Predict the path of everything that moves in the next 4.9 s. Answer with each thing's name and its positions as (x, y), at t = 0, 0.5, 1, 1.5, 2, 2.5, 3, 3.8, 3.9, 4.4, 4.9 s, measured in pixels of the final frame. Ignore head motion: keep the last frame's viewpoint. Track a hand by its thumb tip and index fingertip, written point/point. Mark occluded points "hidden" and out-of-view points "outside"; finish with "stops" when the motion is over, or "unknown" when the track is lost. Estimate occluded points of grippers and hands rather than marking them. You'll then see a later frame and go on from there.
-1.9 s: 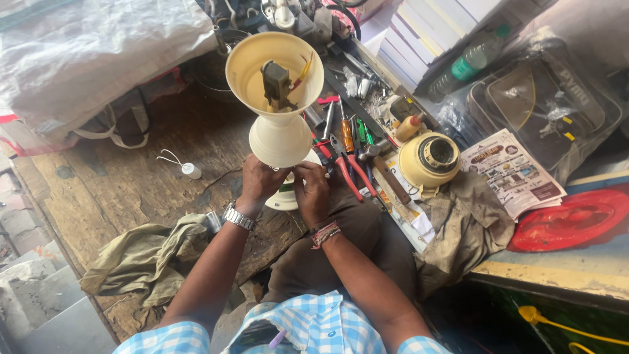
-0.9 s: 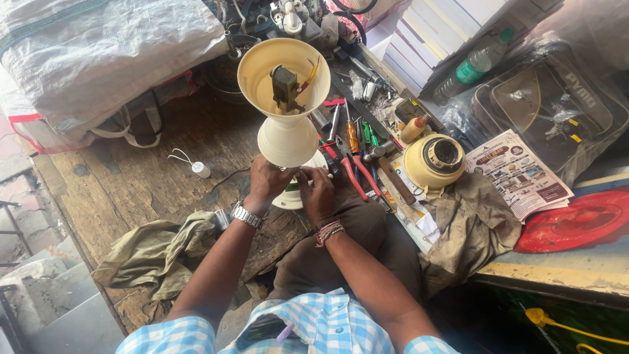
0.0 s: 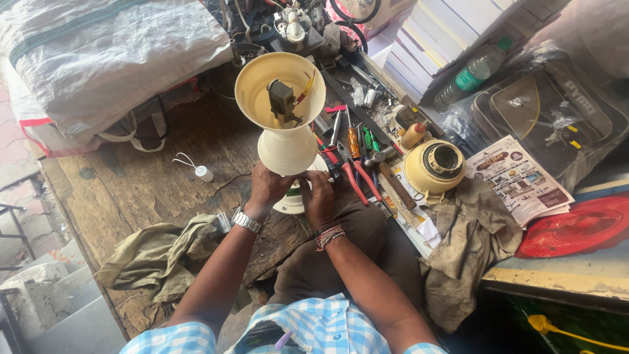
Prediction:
cream fan downrod with two canopies: (285, 128) (279, 139) (280, 137) (280, 137) (280, 137) (279, 140) (278, 140) (275, 123) (272, 125) (299, 138) (299, 138)
left hand: (299, 170)/(295, 161) (284, 178)/(276, 161) (281, 196)/(275, 188) (274, 208)/(278, 206) (227, 195)/(227, 195) (271, 169)/(272, 160) (285, 174)/(286, 156) (284, 166)/(287, 156) (285, 167)/(287, 155) (233, 185)/(232, 182) (234, 185)/(239, 180)
right hand: (301, 177)/(302, 173) (306, 180)/(310, 174) (306, 185)/(309, 177) (286, 220)/(286, 203) (302, 199)/(301, 190) (302, 188)/(306, 180) (295, 179)/(302, 171) (302, 180)/(303, 174) (304, 182)/(305, 175) (268, 214)/(266, 210) (249, 209)/(242, 205)

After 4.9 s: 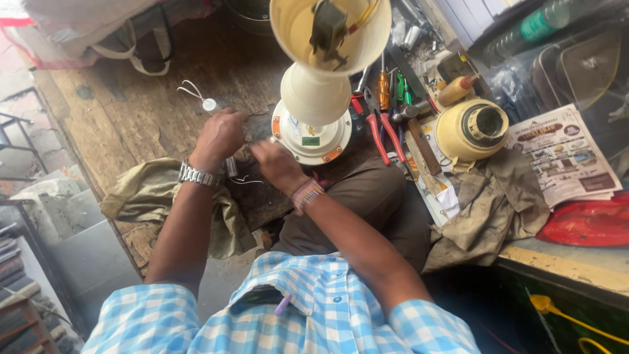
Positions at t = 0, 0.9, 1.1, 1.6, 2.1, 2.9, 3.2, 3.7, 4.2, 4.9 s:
cream fan downrod with two canopies: (320, 75) (301, 64) (307, 80) (298, 54) (297, 54) (298, 69) (305, 66) (300, 46) (301, 45) (307, 41)
orange-handled screwdriver: (383, 77) (383, 77) (383, 77) (383, 77) (383, 77) (383, 63) (383, 119) (348, 176) (348, 176) (355, 167)
left hand: (245, 124)/(250, 118) (312, 103)/(312, 89) (319, 109)/(317, 96) (312, 104)/(312, 91) (311, 109)/(312, 91) (313, 117)/(316, 102) (311, 117)/(312, 106) (310, 108)/(312, 99) stops
right hand: (260, 152)/(252, 146) (330, 150)/(332, 146) (329, 151)/(330, 146) (325, 152)/(327, 148) (366, 125)/(372, 118) (378, 80)/(392, 70) (401, 135)/(401, 123) (354, 198)/(358, 185) (355, 197)/(359, 184) (359, 187)/(377, 163)

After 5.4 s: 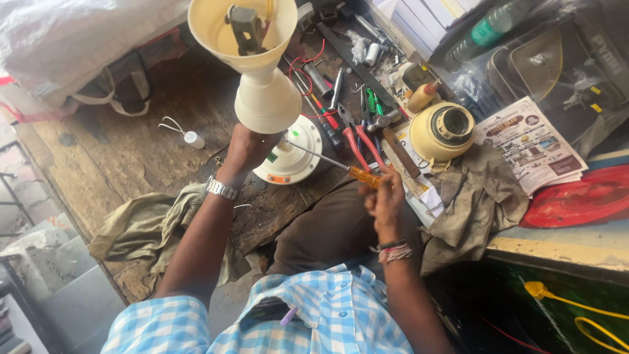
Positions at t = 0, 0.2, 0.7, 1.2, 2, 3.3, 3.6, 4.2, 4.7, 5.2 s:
cream fan downrod with two canopies: (261, 79) (263, 82) (259, 86) (254, 95) (253, 95) (271, 90) stops
orange-handled screwdriver: (344, 167) (347, 161) (347, 158) (345, 160) (346, 153) (358, 151) (357, 152) (359, 152) (348, 123) (337, 113)
right hand: (383, 175)/(378, 168) (381, 172)/(376, 164) (382, 163)/(376, 159) (383, 157)/(374, 156) (382, 153)/(376, 147) (397, 140)/(386, 141) (396, 143)/(385, 143) (391, 163)/(392, 151) (364, 142)/(369, 133) (372, 104)/(381, 96)

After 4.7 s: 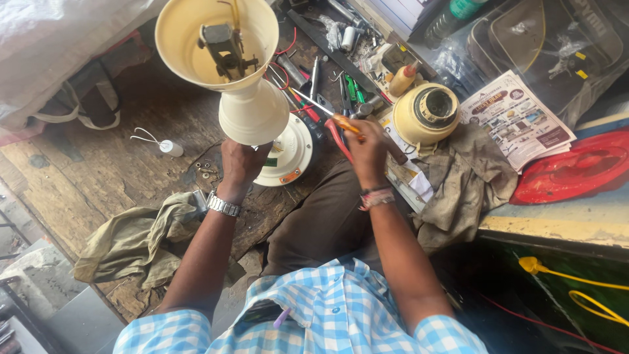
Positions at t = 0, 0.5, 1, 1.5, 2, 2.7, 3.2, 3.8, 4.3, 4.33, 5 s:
cream fan downrod with two canopies: (244, 92) (244, 90) (235, 117) (240, 128) (242, 121) (239, 121) (241, 115) (247, 93) stops
orange-handled screwdriver: (329, 114) (317, 105) stops
small green screwdriver: (360, 95) (357, 89) (356, 90) (313, 161) (306, 165) (304, 162) (304, 161) (299, 149) stops
left hand: (270, 137)/(267, 128) (272, 138)/(267, 126) (276, 154)/(266, 139) (276, 166)/(268, 145) (277, 165)/(271, 146) (278, 152)/(275, 140) (279, 150)/(274, 139) (278, 145)/(272, 134) stops
right hand: (349, 132)/(353, 122) (354, 90)/(362, 81) (360, 89)/(359, 82) (319, 169)/(319, 159) (311, 170)/(314, 161) (308, 167)/(310, 158) (307, 165)/(309, 157) (302, 149)/(301, 144) (299, 154)/(299, 146) (299, 155)/(299, 145) (305, 151)/(311, 134)

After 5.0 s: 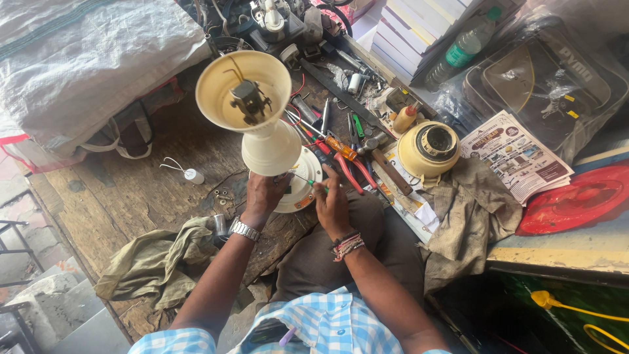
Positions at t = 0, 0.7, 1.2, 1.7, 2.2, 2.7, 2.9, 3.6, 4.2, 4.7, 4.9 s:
cream fan downrod with two canopies: (263, 131) (263, 130) (263, 131) (263, 133) (261, 140) (258, 153) (259, 153) (260, 154) (242, 120) (221, 82) (250, 85)
left hand: (291, 177)/(285, 165) (291, 177)/(286, 165) (291, 177)/(286, 165) (291, 178)/(287, 166) (290, 185)/(283, 174) (278, 191)/(278, 181) (273, 177)/(270, 166) (283, 182)/(278, 167) (278, 162)/(273, 148) (235, 127)/(227, 120) (233, 125)/(225, 119)
right hand: (316, 182)/(322, 167) (317, 185)/(320, 170) (316, 185)/(321, 170) (312, 187)/(320, 171) (311, 185)/(314, 178) (312, 185)/(314, 178) (313, 184)/(314, 177) (314, 184)/(316, 177) (310, 187)/(312, 180) (313, 186)/(315, 178) (314, 184)/(317, 176)

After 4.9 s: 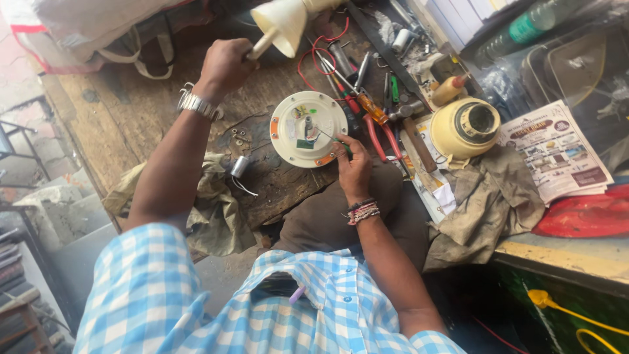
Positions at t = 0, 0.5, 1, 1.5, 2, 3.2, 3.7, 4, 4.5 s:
cream fan downrod with two canopies: (289, 18) (291, 45) stops
left hand: (261, 62)/(253, 54) (261, 75)/(259, 59) (223, 71)/(219, 73) (306, 134)/(296, 136) (296, 142)/(292, 135) (283, 163)/(281, 164) (301, 146)/(283, 135) (304, 135)/(298, 134) (303, 134)/(299, 130)

